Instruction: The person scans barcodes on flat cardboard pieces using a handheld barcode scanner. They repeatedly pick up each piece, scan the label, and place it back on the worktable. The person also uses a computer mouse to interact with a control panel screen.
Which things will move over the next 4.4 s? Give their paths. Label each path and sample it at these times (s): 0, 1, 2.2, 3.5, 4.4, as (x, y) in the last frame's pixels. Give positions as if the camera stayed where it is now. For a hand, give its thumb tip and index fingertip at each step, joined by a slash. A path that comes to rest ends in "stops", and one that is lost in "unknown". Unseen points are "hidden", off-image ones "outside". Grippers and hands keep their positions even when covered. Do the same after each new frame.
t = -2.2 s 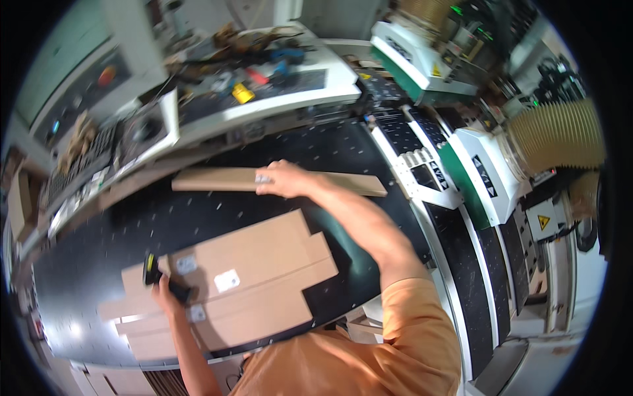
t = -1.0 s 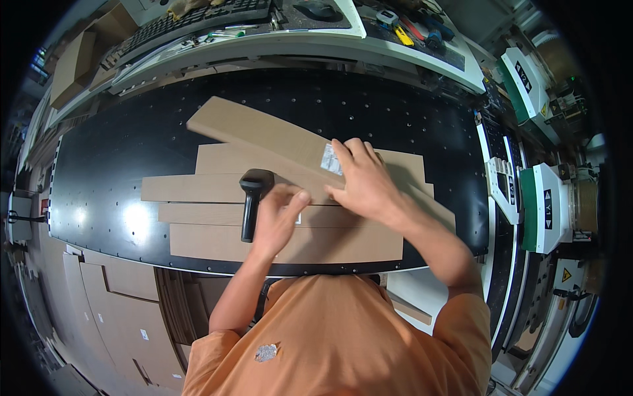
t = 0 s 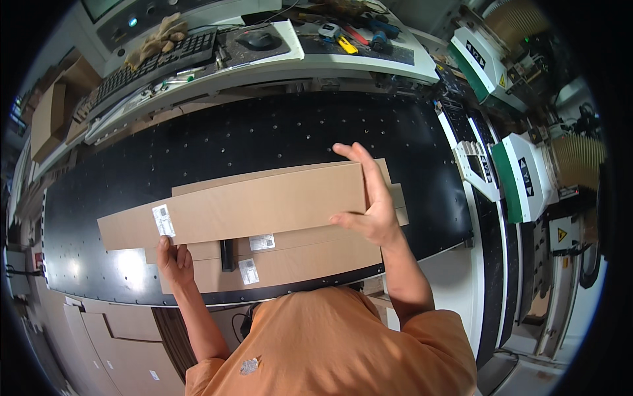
long narrow tan board with label: (228, 209) (214, 219) (217, 211) (186, 201) (165, 235)
left hand: (160, 236)/(168, 234) (149, 224)/(156, 221) (153, 221)/(161, 217) (151, 205)/(160, 196) (149, 238)/(157, 221)
right hand: (330, 222)/(354, 142) (281, 280)/(295, 177) (279, 267)/(308, 174) (298, 145)/(309, 129) (253, 49)/(255, 35)

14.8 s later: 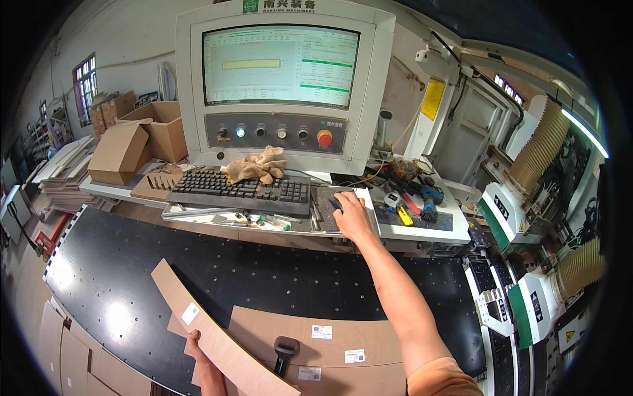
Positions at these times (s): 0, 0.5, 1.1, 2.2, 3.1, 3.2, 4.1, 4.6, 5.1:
long narrow tan board with label: (213, 338) (213, 338) (216, 345) (361, 322) (485, 275) (487, 270) (492, 254) (488, 257) (492, 268)
black handheld barcode scanner: (284, 352) (284, 352) (284, 352) (299, 339) (247, 348) (245, 348) (238, 351) (239, 350) (251, 347)
left hand: (195, 331)/(204, 320) (196, 332)/(203, 319) (185, 327)/(197, 323) (307, 328)/(309, 334) (264, 357)/(246, 354) (262, 356)/(245, 354) (257, 358)/(243, 361) (257, 358)/(244, 361) (265, 355)/(253, 359)
right hand: (338, 211)/(337, 196) (339, 211)/(338, 197) (330, 201)/(343, 182) (330, 340)/(331, 309) (412, 288)/(414, 280) (408, 284)/(416, 277) (424, 264)/(433, 263) (425, 269)/(431, 266) (426, 278)/(432, 273)

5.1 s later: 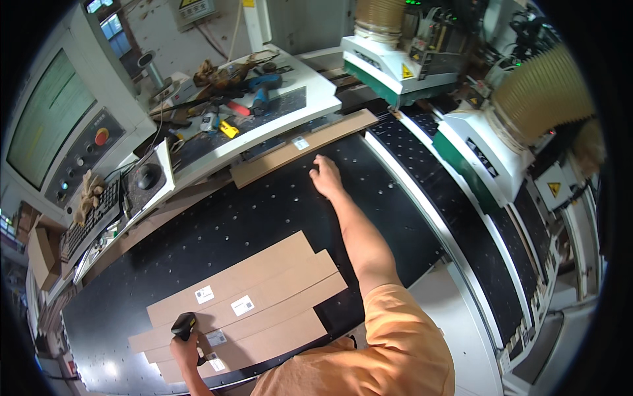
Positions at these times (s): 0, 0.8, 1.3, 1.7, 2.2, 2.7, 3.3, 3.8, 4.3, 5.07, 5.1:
black handheld barcode scanner: (186, 330) (194, 320) (195, 320) (196, 320) (195, 319) (196, 319) (196, 311) (194, 268) (188, 266) (203, 267) (204, 266)
yellow air blow gun: hidden hidden hidden hidden hidden hidden (376, 309) (376, 309) (378, 303) (425, 326) (417, 327)
left hand: (192, 333)/(190, 340) (196, 332)/(193, 334) (197, 332)/(194, 336) (197, 331)/(193, 336) (197, 331)/(194, 334) (198, 331)/(195, 335) (195, 328)/(195, 334) (188, 283)/(192, 280) (190, 277)/(192, 272) (198, 281)/(199, 276) (198, 281)/(200, 276)
right hand: (313, 170)/(317, 160) (331, 201)/(335, 198) (330, 201)/(335, 199) (329, 201)/(335, 201) (330, 201)/(335, 200) (331, 200)/(336, 199) (408, 298)/(412, 296) (355, 312)/(355, 305) (370, 296)/(381, 292) (430, 310)/(427, 307) (431, 308)/(422, 309)

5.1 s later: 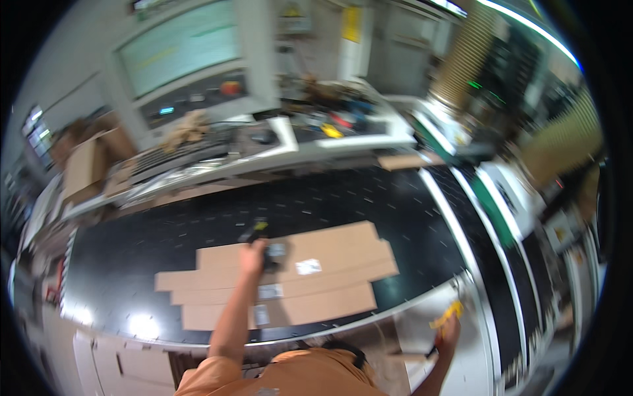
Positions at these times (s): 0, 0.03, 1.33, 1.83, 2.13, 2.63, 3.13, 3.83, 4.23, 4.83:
black handheld barcode scanner: (257, 239) (257, 239) (252, 238) (252, 238) (252, 239) (250, 245) (256, 243) (260, 227) (258, 243) (243, 246)
yellow air blow gun: (450, 314) (445, 311) (432, 297) (427, 288) (445, 301) hidden hidden hidden hidden hidden
left hand: (263, 241)/(263, 238) (263, 241)/(263, 238) (257, 239)/(259, 237) (259, 240)/(259, 237) (258, 241)/(259, 238) (255, 249)/(255, 244) (263, 247)/(263, 243) (268, 244)/(266, 242) (266, 245)/(267, 251) (248, 246)/(254, 249)
right hand: (449, 316)/(446, 314) (451, 313)/(442, 314) (420, 301)/(420, 303) (419, 293)/(418, 296) (445, 298)/(438, 299) (410, 307)/(408, 306) (383, 191)/(379, 186) (161, 290)/(163, 272) (257, 134)/(261, 117) (258, 139)/(258, 124)

